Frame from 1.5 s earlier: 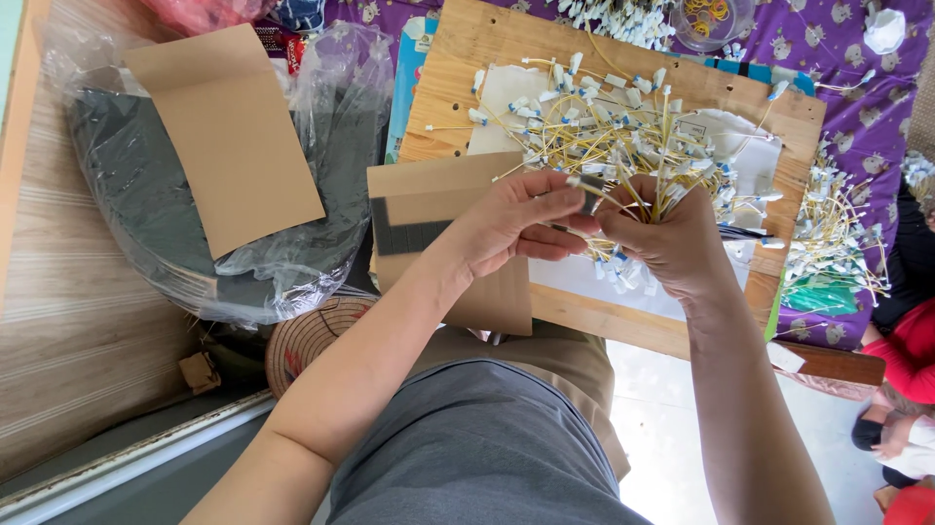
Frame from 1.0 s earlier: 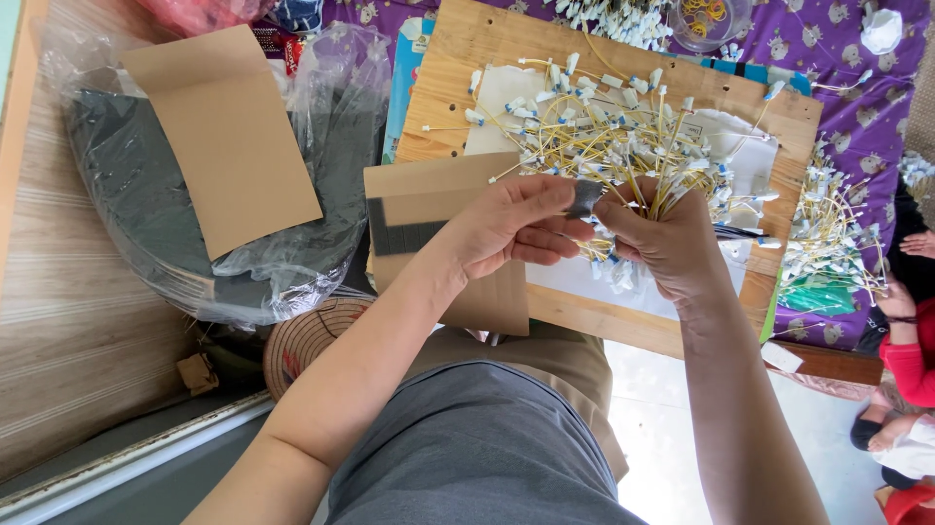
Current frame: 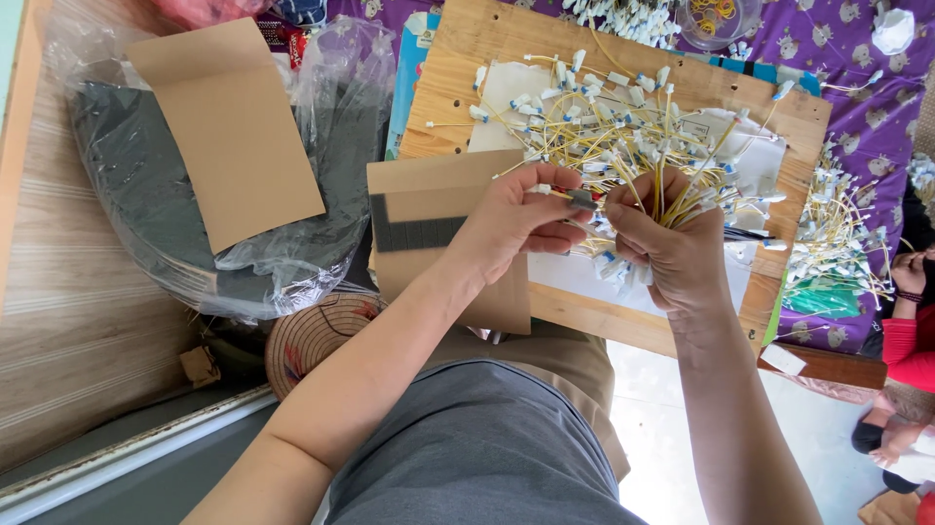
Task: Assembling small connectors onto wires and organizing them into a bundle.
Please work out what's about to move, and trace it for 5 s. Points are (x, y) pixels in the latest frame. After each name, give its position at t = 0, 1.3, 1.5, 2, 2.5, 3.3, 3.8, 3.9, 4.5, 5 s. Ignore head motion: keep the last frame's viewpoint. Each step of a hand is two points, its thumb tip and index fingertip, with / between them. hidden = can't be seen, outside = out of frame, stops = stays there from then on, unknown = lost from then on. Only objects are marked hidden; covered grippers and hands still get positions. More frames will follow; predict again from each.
bundle of yellow wires with white connectors: (665, 209) (665, 226) (738, 225) (634, 202) (613, 185) (615, 186) (628, 192) (628, 192) (629, 193) (649, 200)
small gray foam piece: (581, 200) (575, 229) hidden hidden hidden hidden hidden hidden hidden hidden
small gray foam piece: hidden hidden hidden hidden (375, 223) (536, 222) (570, 206) (567, 202) (569, 208) (577, 178)
yellow wire with white connectors: (599, 204) (600, 235) (594, 236) hidden hidden hidden hidden hidden hidden hidden
left hand: (578, 205)/(577, 183) (567, 238)/(583, 229) (567, 238)/(576, 232) (476, 224)/(482, 208) (384, 238)/(372, 213) (533, 232)/(522, 213) (567, 216)/(557, 212) (566, 210)/(555, 209) (574, 201)/(553, 215) (524, 158)/(573, 182)
right hand: (607, 214)/(628, 203) (636, 199)/(607, 207) (721, 186)/(697, 178) (571, 209)/(577, 198) (567, 195)/(593, 185) (580, 200)/(587, 187) (588, 208)/(582, 197) (590, 210)/(581, 197) (585, 214)/(587, 198) (591, 209)/(601, 207)

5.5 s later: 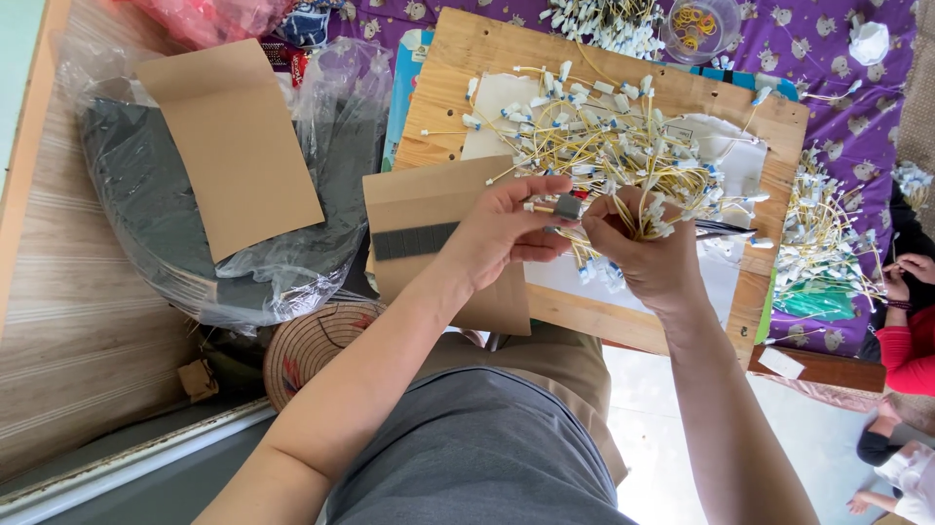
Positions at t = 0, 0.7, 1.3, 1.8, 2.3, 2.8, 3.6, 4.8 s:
bundle of yellow wires with white connectors: (643, 222) (637, 224) (700, 248) (636, 227) (610, 180) (616, 183) (590, 188) (615, 183)
small gray foam piece: (567, 207) (573, 230) hidden hidden hidden hidden hidden hidden
small gray foam piece: hidden hidden hidden hidden hidden hidden (469, 232) (563, 202)
yellow wire with white connectors: (581, 216) (588, 233) (599, 241) (580, 211) (552, 177) (543, 178) hidden hidden
left hand: (560, 217)/(567, 184) (569, 247)/(587, 182) (574, 240)/(585, 230) (569, 216)/(573, 196) (543, 169)/(541, 179) (534, 165)/(540, 170) (465, 221)/(472, 206) (556, 208)/(550, 205)
right hand: (585, 225)/(592, 219) (589, 231)/(595, 247) (670, 202)/(646, 207) (585, 224)/(577, 228) (559, 182)/(567, 178) (565, 188)/(568, 179) (568, 197)/(571, 192) (567, 198)/(578, 189)

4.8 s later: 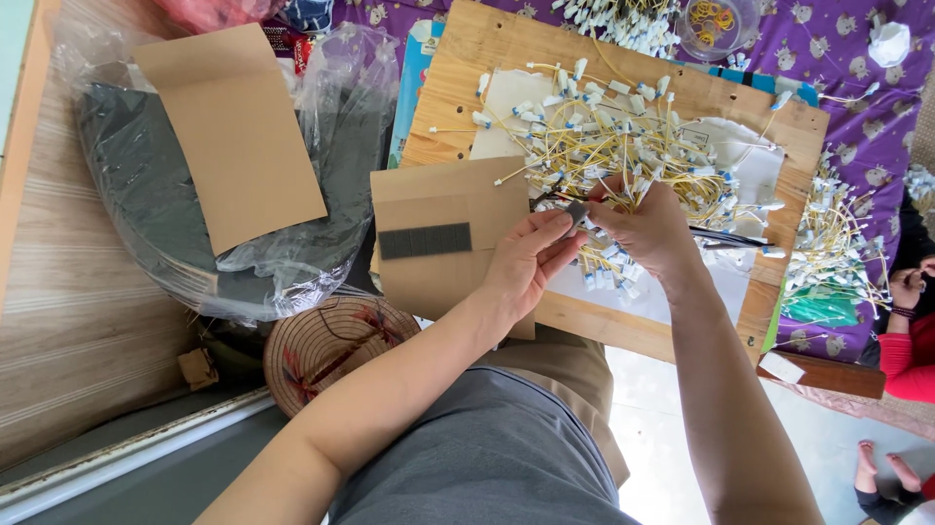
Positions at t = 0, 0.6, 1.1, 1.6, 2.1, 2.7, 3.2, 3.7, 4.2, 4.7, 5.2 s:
bundle of yellow wires with white connectors: (631, 197) (633, 198) (633, 197) (660, 216) (666, 236) (659, 235) (760, 250) (652, 212) (615, 205) (606, 187) (626, 211)
small gray foam piece: (576, 213) (575, 209) (576, 215) (584, 194) (585, 215) (588, 236) hidden hidden hidden hidden hidden
small gray foam piece: hidden hidden hidden hidden hidden hidden hidden hidden hidden (435, 243) (570, 226)
yellow wire with white connectors: hidden hidden hidden (586, 214) (599, 221) (601, 238) (606, 244) hidden hidden hidden hidden
left hand: (567, 219)/(561, 214) (572, 216)/(563, 217) (578, 200)/(561, 207) (533, 162)/(588, 195) (573, 223)/(581, 195) (592, 255)/(592, 158) (588, 247)/(586, 236) (539, 244)/(545, 231) (461, 257)/(469, 235) (466, 271)/(453, 249) (565, 240)/(556, 230)
right hand: (580, 211)/(591, 200) (580, 210)/(590, 201) (583, 213)/(593, 197) (590, 220)/(604, 213) (595, 231)/(608, 229) (599, 233)/(603, 247) (770, 198)/(727, 194) (592, 202)/(594, 203) (577, 216)/(588, 210) (574, 203)/(598, 201) (590, 226)/(586, 217)

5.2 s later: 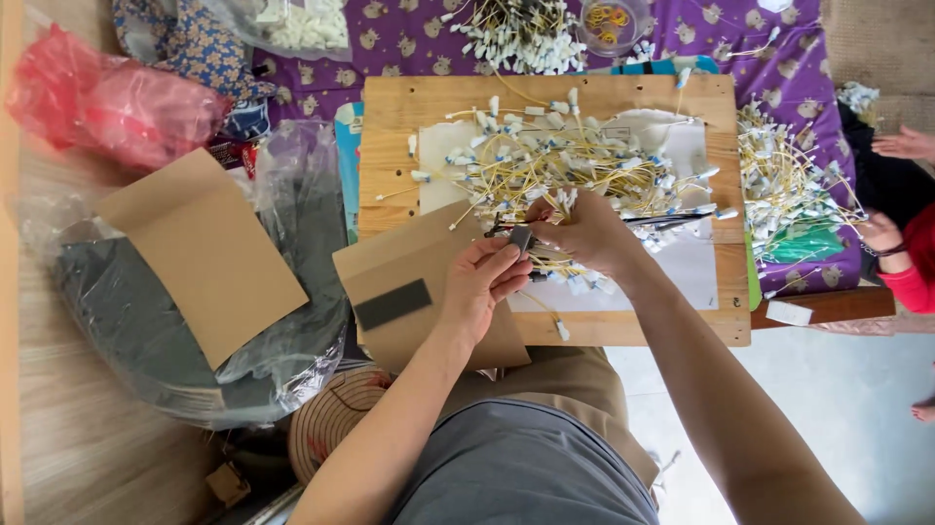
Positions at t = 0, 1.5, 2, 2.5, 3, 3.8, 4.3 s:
bundle of yellow wires with white connectors: (561, 209) (583, 210) (594, 230) (595, 253) (598, 254) (659, 298) (611, 315)
small gray foam piece: (519, 238) (515, 221) (522, 253) (532, 256) (539, 274) hidden hidden
yellow wire with white connectors: hidden hidden (536, 253) (546, 261) (555, 274) (544, 261) (557, 273)
left hand: (517, 251)/(508, 244) (482, 213)/(530, 230) (528, 271)/(527, 229) (521, 255)/(523, 210) (535, 295)/(563, 241) (525, 262)/(534, 254) (545, 254)/(551, 232)
right hand: (533, 232)/(528, 225) (539, 239)/(539, 231) (541, 262)/(544, 253) (551, 275)/(550, 272) (554, 278)/(558, 283) (635, 263)/(605, 259) (578, 296)/(549, 314)

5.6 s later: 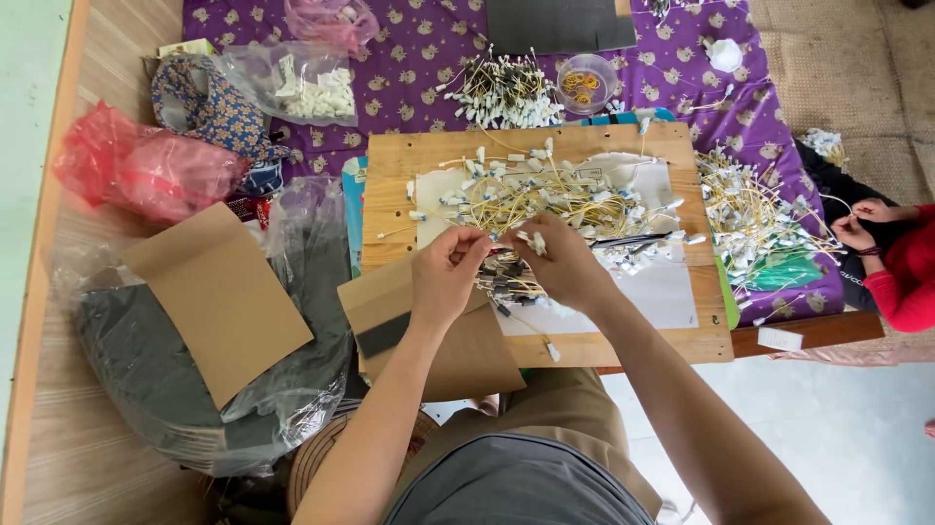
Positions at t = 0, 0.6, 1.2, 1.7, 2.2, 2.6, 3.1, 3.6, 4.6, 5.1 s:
bundle of yellow wires with white connectors: (533, 245) (543, 206) (543, 230) (539, 228) (535, 230) (536, 230) (539, 226) (538, 227) (577, 246) (582, 268)
small gray foam piece: hidden (416, 286) (399, 328) (509, 261) (504, 254) (506, 252) (508, 246) (514, 253) (527, 262) (525, 264)
left hand: (492, 244)/(491, 240) (417, 288)/(417, 266) (428, 340)/(418, 340) (501, 270)/(497, 266) (502, 262)/(496, 264) (508, 260)/(499, 266) (510, 250)/(502, 257) (510, 242)/(502, 257) (512, 249)/(530, 242) (492, 244)/(512, 231)
right hand: (511, 253)/(506, 246) (517, 227)/(522, 218) (519, 250)/(516, 248) (523, 243)/(515, 242) (519, 248)/(514, 243) (522, 246)/(511, 240) (525, 243)/(515, 239) (524, 245)/(515, 238) (538, 263)/(548, 259) (540, 272)/(547, 273)

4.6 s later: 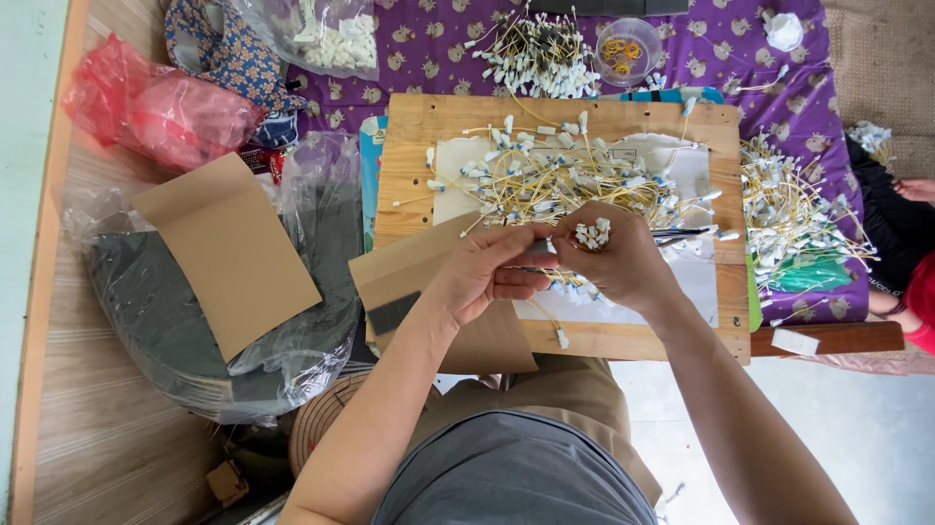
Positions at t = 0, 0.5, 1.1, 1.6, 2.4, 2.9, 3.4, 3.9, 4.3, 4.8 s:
bundle of yellow wires with white connectors: (592, 236) (595, 259) (595, 252) (631, 279) (580, 226) (566, 219) stops
small gray foam piece: hidden hidden hidden hidden hidden hidden (405, 343) (525, 250) stops
yellow wire with white connectors: hidden (551, 256) (552, 261) (557, 272) (514, 232) hidden hidden hidden hidden hidden
left hand: (523, 233)/(542, 228) (503, 226)/(526, 215) (542, 266)/(546, 236) (544, 263)/(555, 260) (503, 224)/(497, 227) (422, 301)/(418, 273) (430, 326)/(399, 338) (520, 262)/(506, 246) (525, 247)/(519, 249) (526, 237)/(519, 251)
right hand: (550, 251)/(560, 247) (551, 259)/(558, 261) (559, 254)/(559, 265) (595, 273)/(572, 277) (535, 240)/(540, 231) (527, 239)/(534, 228) (532, 242)/(534, 228) (536, 239)/(534, 230) (539, 236)/(536, 228) (543, 245)/(535, 235)

